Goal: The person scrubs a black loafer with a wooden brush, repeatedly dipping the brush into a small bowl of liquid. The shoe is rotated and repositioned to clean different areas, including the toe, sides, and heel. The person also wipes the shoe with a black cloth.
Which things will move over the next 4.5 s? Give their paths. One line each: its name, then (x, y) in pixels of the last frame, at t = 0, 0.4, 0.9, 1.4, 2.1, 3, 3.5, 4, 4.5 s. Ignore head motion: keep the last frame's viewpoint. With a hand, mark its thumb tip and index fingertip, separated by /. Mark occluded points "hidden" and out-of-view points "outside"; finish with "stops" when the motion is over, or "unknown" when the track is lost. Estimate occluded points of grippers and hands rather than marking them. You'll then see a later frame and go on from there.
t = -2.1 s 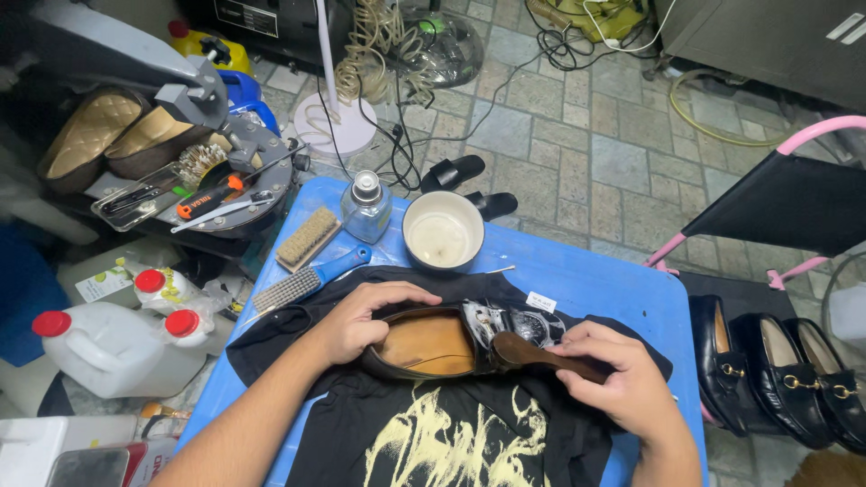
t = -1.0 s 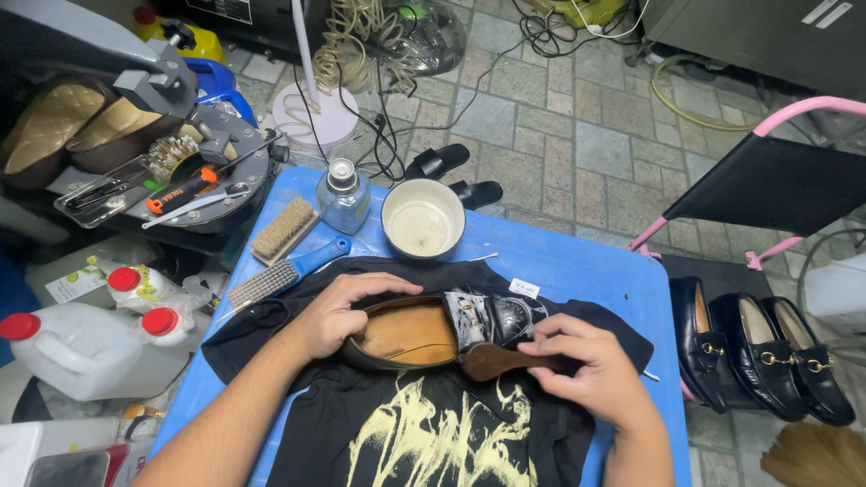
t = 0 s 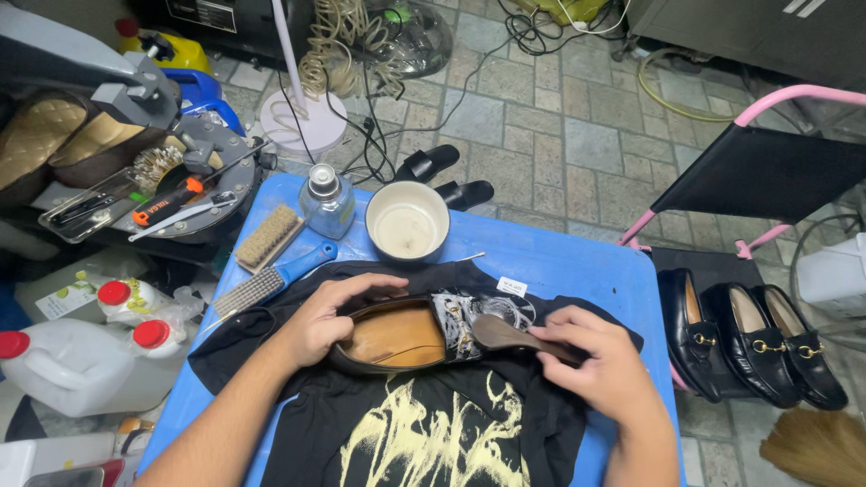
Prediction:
wooden-handled brush: (525, 340) (547, 328) (536, 347) (564, 321) (566, 313) (554, 314) (544, 311) (535, 326) (525, 346)
right hand: (543, 357)/(540, 327) (542, 346)/(542, 318) (561, 359)/(560, 333) (576, 346)/(575, 325) (571, 340)/(572, 322) (572, 340)/(569, 321) (548, 342)/(550, 316) (535, 347)/(536, 322) (535, 363)/(533, 337)

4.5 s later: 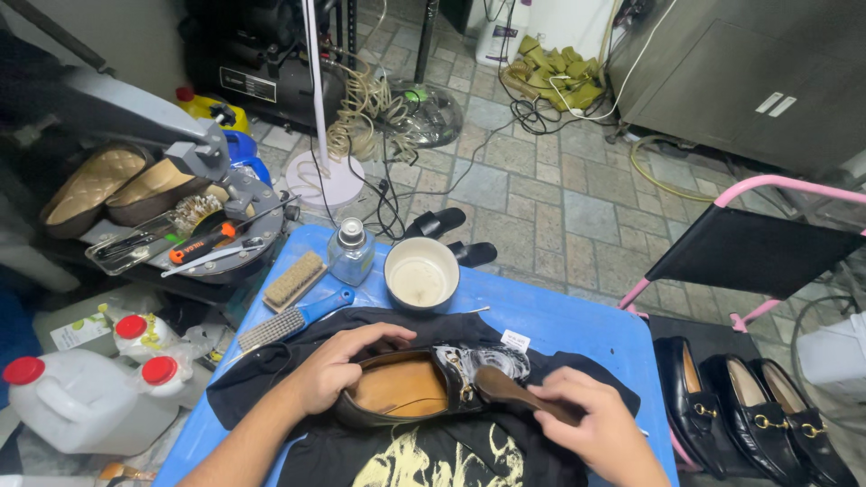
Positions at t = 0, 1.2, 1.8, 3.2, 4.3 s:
wooden-handled brush: (525, 396) (485, 409) (480, 387) (468, 367) (445, 475)
right hand: (534, 414)/(533, 388) (514, 412)/(508, 382) (502, 402)/(498, 373) (503, 383)/(501, 356) (604, 417)/(658, 403)

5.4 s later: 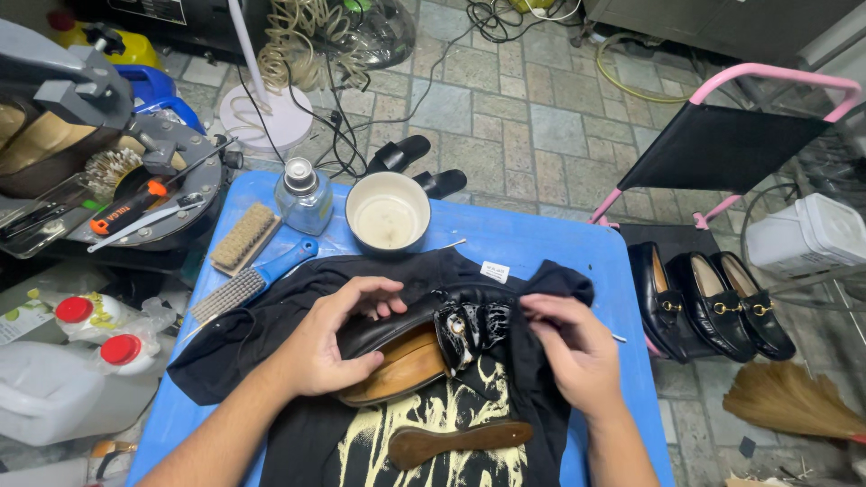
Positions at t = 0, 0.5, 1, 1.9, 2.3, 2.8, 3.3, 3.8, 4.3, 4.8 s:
black loafer with gold buckle: (422, 338) (421, 343) (408, 360) (420, 338) (421, 332) (417, 332) (421, 330) (407, 339) (410, 337) (420, 336)
left hand: (376, 358)/(396, 287) (374, 362)/(397, 289) (384, 386)/(402, 334) (373, 332)/(383, 283) (368, 328)/(381, 280) (369, 321)/(383, 289) (365, 316)/(380, 293) (369, 317)/(381, 294) (366, 317)/(378, 295) (396, 326)/(394, 308)
right hand: (539, 330)/(543, 304) (535, 324)/(520, 301) (438, 341)/(420, 315) (476, 335)/(465, 316) (532, 341)/(514, 348) (513, 339)/(498, 318) (521, 333)/(506, 317) (449, 333)/(437, 297) (473, 358)/(461, 343) (465, 340)/(459, 299)

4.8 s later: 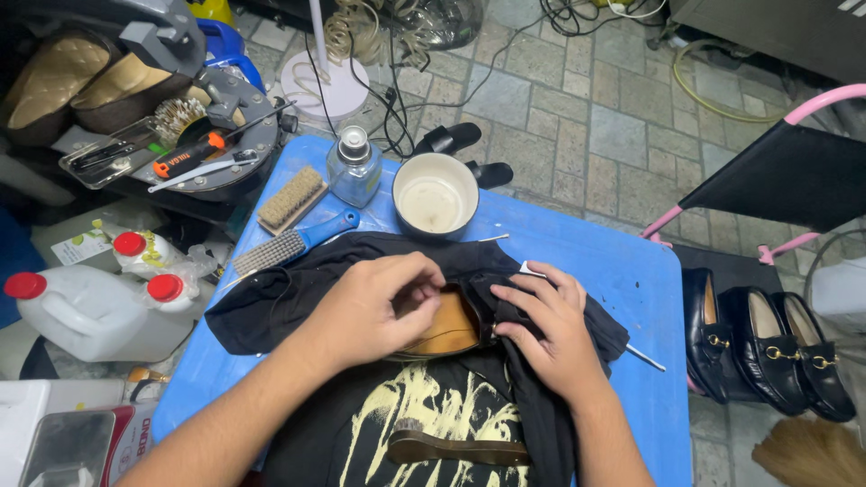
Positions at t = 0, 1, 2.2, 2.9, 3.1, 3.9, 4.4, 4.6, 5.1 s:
black loafer with gold buckle: (453, 319) (486, 314) (482, 307) (474, 312) stops
left hand: (431, 306)/(431, 288) (474, 332)/(472, 324) (477, 343)/(458, 334) (475, 336)/(481, 303) (474, 338)/(478, 307) (467, 342)/(463, 330) (465, 340)/(460, 329) (467, 325)/(451, 314) (464, 311)/(449, 305)
right hand: (496, 332)/(496, 290) (529, 314)/(524, 296) (520, 329)/(510, 303) (512, 326)/(503, 312) (511, 323)/(519, 304) (524, 334)/(529, 320) (519, 315)/(522, 304) (519, 314)/(517, 293) (499, 306)/(504, 289)

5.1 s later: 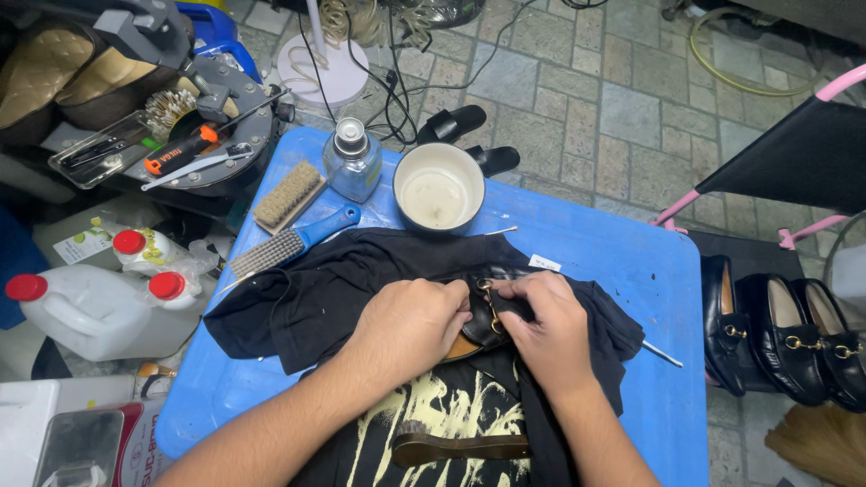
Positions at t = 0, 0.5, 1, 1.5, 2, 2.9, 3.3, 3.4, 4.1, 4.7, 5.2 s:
black loafer with gold buckle: (476, 318) (480, 317) (482, 313) (481, 317) (477, 318) (480, 317) (477, 310) (474, 309) (459, 335) (427, 322) (438, 309)
wooden-handled brush: (460, 448) (460, 448) (460, 448) (460, 448) (460, 448) (460, 448) (460, 448) (460, 448) (461, 465) (471, 208) (489, 200)
black T-shirt with yellow print: (438, 390) (439, 391) (438, 390) (440, 394) (441, 395) (441, 403) (448, 394) (450, 393) (460, 395) stops
left hand: (469, 319)/(453, 312) (475, 319)/(464, 309) (481, 315)/(473, 275) (474, 329)/(474, 297) (473, 337)/(481, 314) (480, 368)/(471, 342) (461, 377)/(461, 342) (460, 373)/(468, 336) (435, 337)/(458, 309) (410, 272)/(437, 290) (423, 328)/(429, 292)
right hand: (506, 310)/(511, 293) (525, 302)/(528, 280) (534, 306)/(535, 291) (529, 315)/(530, 299) (528, 317)/(529, 304) (529, 317)/(536, 303) (503, 366)/(510, 353) (531, 354)/(535, 340) (474, 482)/(475, 444) (492, 231)/(493, 204) (506, 224)/(508, 196)

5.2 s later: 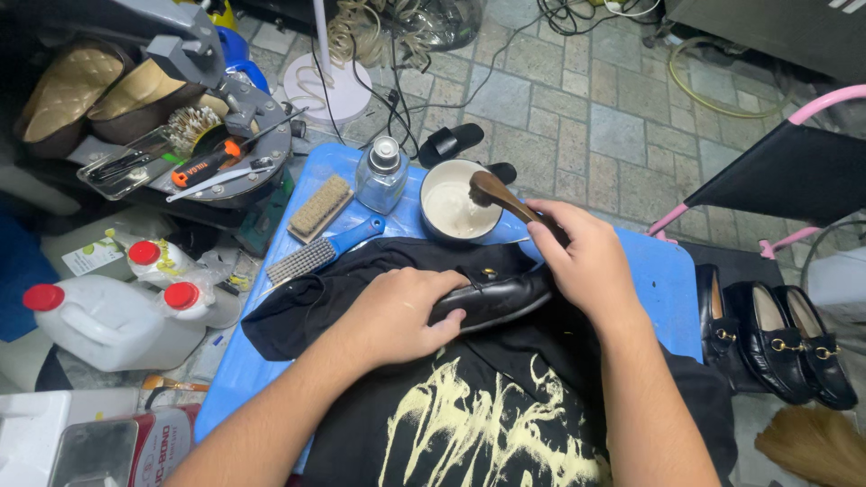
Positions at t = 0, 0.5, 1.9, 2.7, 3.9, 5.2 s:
black loafer with gold buckle: (474, 303) (489, 298) (471, 325) (462, 316) (464, 317) (462, 326)
wooden-handled brush: (518, 207) (522, 211) (587, 308) (488, 369) (467, 365) (507, 211)
left hand: (462, 320)/(464, 289) (501, 309)/(463, 298) (477, 287)/(448, 307) (455, 273)/(444, 299) (418, 238)/(460, 290) (428, 246)/(458, 296)
right hand: (532, 228)/(532, 204) (536, 227)/(535, 204) (585, 343)/(600, 316) (512, 379)/(523, 355) (494, 377)/(507, 347) (514, 232)/(515, 210)

